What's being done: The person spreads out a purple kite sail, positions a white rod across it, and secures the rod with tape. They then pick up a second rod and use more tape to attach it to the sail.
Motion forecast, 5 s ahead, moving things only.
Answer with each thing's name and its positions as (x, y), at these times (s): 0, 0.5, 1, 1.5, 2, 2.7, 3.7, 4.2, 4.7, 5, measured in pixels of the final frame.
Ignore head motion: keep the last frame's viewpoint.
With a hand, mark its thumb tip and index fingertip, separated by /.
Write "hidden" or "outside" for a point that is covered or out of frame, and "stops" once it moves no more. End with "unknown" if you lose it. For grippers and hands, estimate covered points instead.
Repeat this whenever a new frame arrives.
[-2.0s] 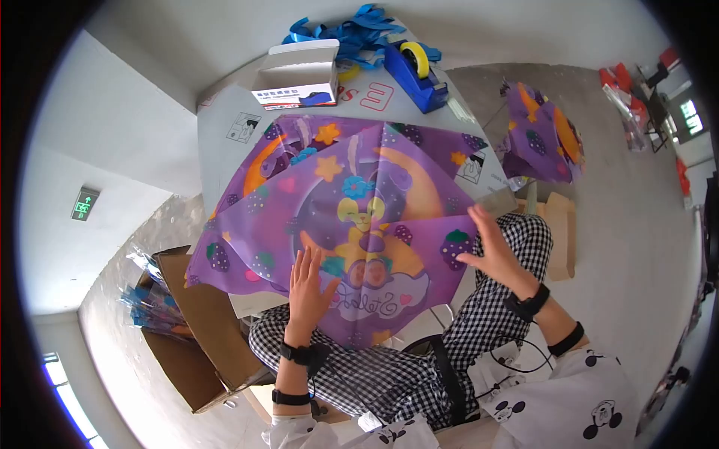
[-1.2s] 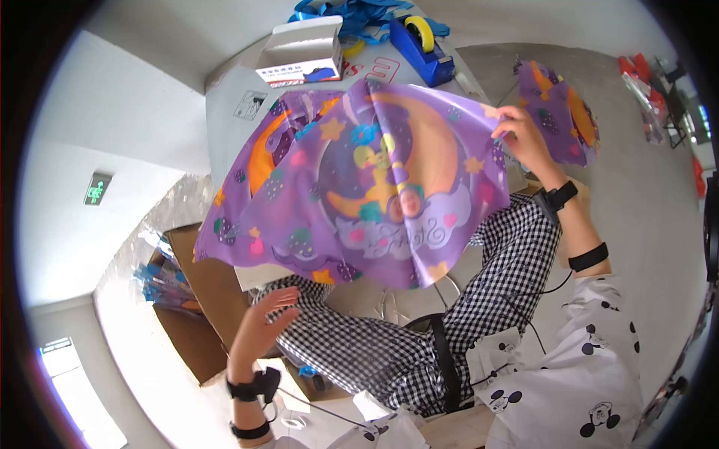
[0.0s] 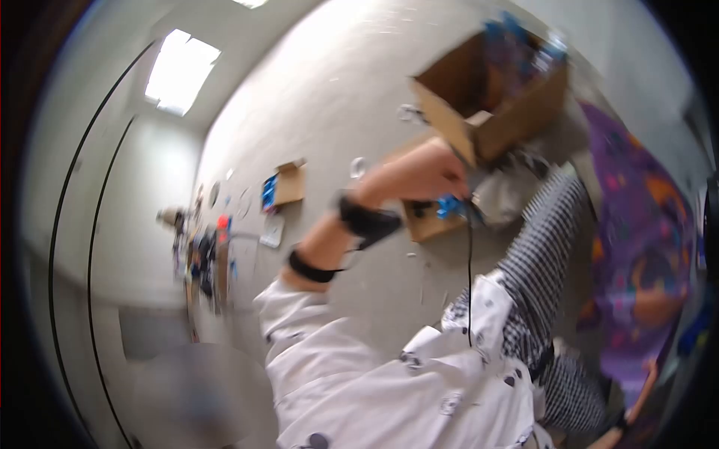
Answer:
purple printed kite sail: (649, 286) (645, 274) (648, 291) (658, 289) (642, 276) (644, 269) stops
left hand: (464, 193)/(456, 190) (527, 324)/(528, 317) (542, 414)/(547, 410) (508, 409)/(516, 406) (512, 407)/(517, 404) (533, 394)/(533, 392) outside/(501, 446) (536, 429)/(534, 425) (639, 214)/(642, 218) (633, 117)/(636, 115)
right hand: (649, 359)/(652, 351) (655, 342)/(657, 335) (650, 374)/(652, 366) (676, 372)/(674, 365) (647, 335)/(660, 332) (493, 426)/(493, 425) (487, 441)/(493, 441) (487, 448)/(488, 442) (602, 375)/(602, 371) (649, 331)/(656, 330)

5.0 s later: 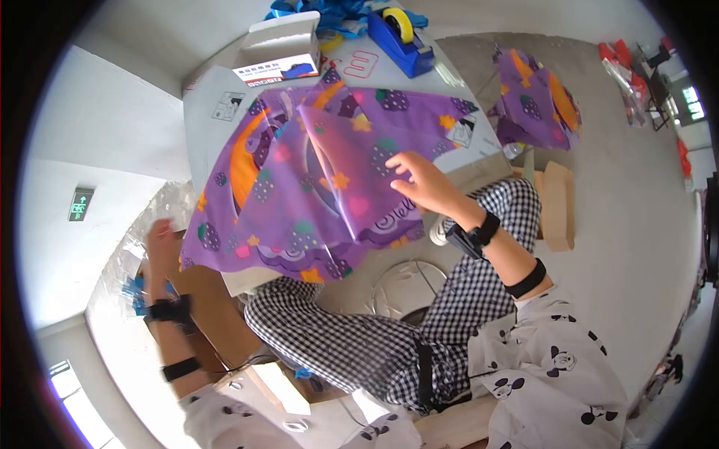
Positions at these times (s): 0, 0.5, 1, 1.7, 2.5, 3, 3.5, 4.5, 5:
purple printed kite sail: (329, 177) (328, 176) (338, 187) (362, 167) (361, 151) (401, 156) (388, 159) (394, 162) (393, 160)
left hand: (170, 229)/(169, 220) (262, 216)/(246, 206) (223, 294)/(225, 287) (395, 329)/(378, 338) (339, 188)/(328, 163) (381, 194)/(377, 170) (378, 214)/(375, 185) (372, 218)/(384, 190) (376, 213)/(372, 181)
right hand: (393, 184)/(392, 166) (400, 147)/(404, 133) (468, 71)/(467, 66) (333, 32)/(331, 30) (379, 183)/(370, 148) (421, 186)/(415, 170) (410, 194)/(398, 167) (410, 188)/(414, 162) (423, 190)/(432, 157)

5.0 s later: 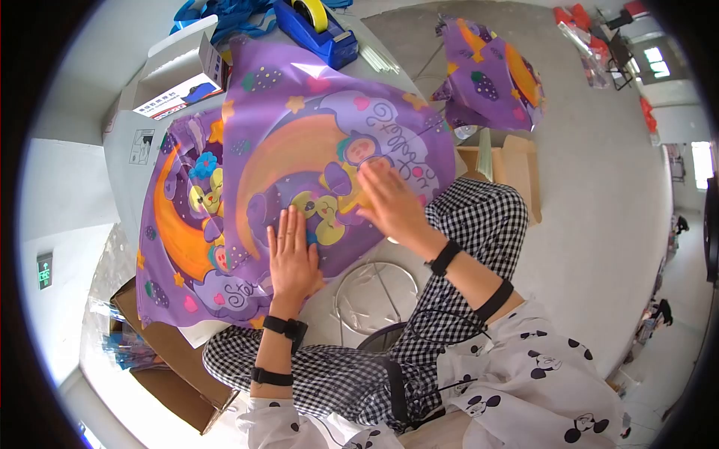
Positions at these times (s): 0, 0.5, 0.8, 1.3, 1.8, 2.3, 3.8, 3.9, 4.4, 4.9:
purple printed kite sail: (320, 180) (319, 181) (309, 183) (324, 163) (327, 175) (332, 170) stops
left hand: (310, 247)/(298, 212) (285, 259)/(252, 235) (283, 256)/(240, 241) (302, 253)/(272, 232) (288, 261)/(244, 246) (345, 226)/(320, 194) (240, 382)/(244, 380) (249, 371)/(249, 367) (215, 340)/(214, 340) (172, 406)/(169, 406)
right hand: (360, 212)/(364, 172) (404, 157)/(434, 120) (405, 156)/(423, 114) (353, 218)/(346, 178) (357, 212)/(359, 171) (351, 218)/(352, 177) (339, 235)/(323, 204) (336, 247)/(317, 220) (323, 269)/(301, 245) (345, 286)/(321, 263)

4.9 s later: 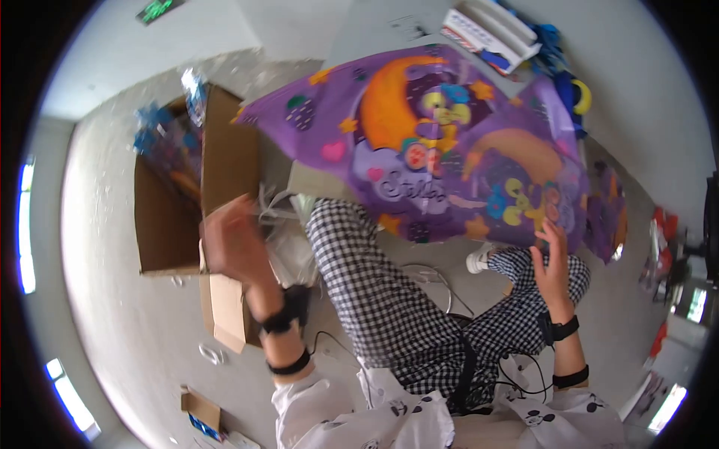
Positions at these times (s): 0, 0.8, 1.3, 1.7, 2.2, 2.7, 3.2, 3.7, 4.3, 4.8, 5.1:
thin white rod: hidden (566, 155) (563, 166) (559, 167) (562, 168) (590, 172) (587, 252) (576, 273) (542, 226) (519, 199) (510, 191)
left hand: (243, 208)/(241, 203) (537, 61)/(530, 63) (486, 50)/(482, 49) (493, 51)/(488, 50) (498, 45)/(493, 42) (559, 45)/(557, 45) (578, 196)/(587, 189) (555, 227)/(557, 214) (519, 228)/(519, 224) (470, 196)/(480, 177) (467, 193)/(473, 174)
right hand: (534, 248)/(544, 222) (579, 206)/(573, 201) (573, 196)/(568, 193) (572, 197)/(567, 193) (574, 200)/(568, 196) (597, 204)/(595, 197) (581, 282)/(582, 275) (577, 297)/(581, 291) (540, 225)/(544, 220) (514, 202)/(516, 197) (510, 195)/(512, 189)

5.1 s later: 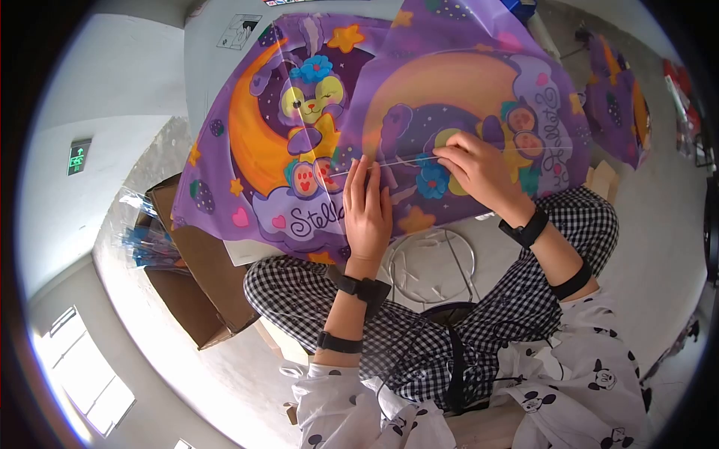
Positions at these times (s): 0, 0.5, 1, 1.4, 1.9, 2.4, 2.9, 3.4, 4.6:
thin white rod: (440, 156) (438, 154) (448, 152) (448, 148) (450, 148) (450, 149) (476, 145) (475, 146) (454, 148)
right hand: (443, 162)/(441, 153) (437, 160)/(437, 153) (441, 157)/(445, 152) (459, 151)/(462, 142) (462, 151)/(464, 147) (457, 151)/(460, 147) (497, 156)/(495, 148) (498, 153)/(496, 145) (495, 147)/(494, 144)

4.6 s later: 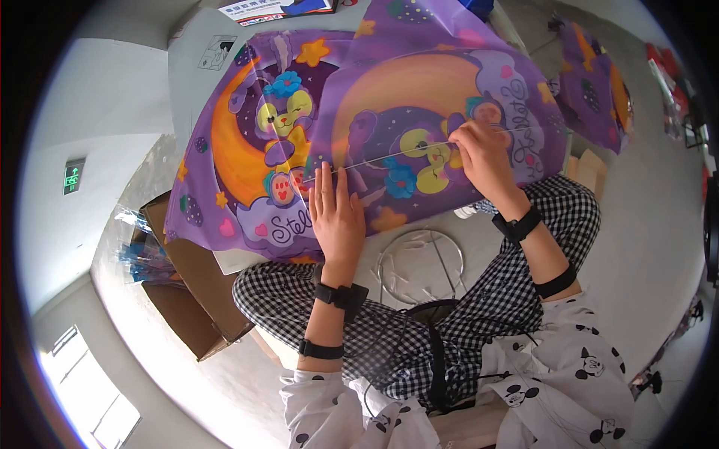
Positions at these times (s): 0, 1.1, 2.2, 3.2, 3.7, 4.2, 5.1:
thin white rod: (418, 148) (419, 149) (425, 149) (434, 144) (425, 148) stops
right hand: (460, 144)/(457, 141) (464, 147)/(456, 140) (459, 149)/(457, 140) (458, 148)/(457, 135) (460, 146)/(457, 137) (462, 146)/(458, 141) (425, 152)/(425, 144)

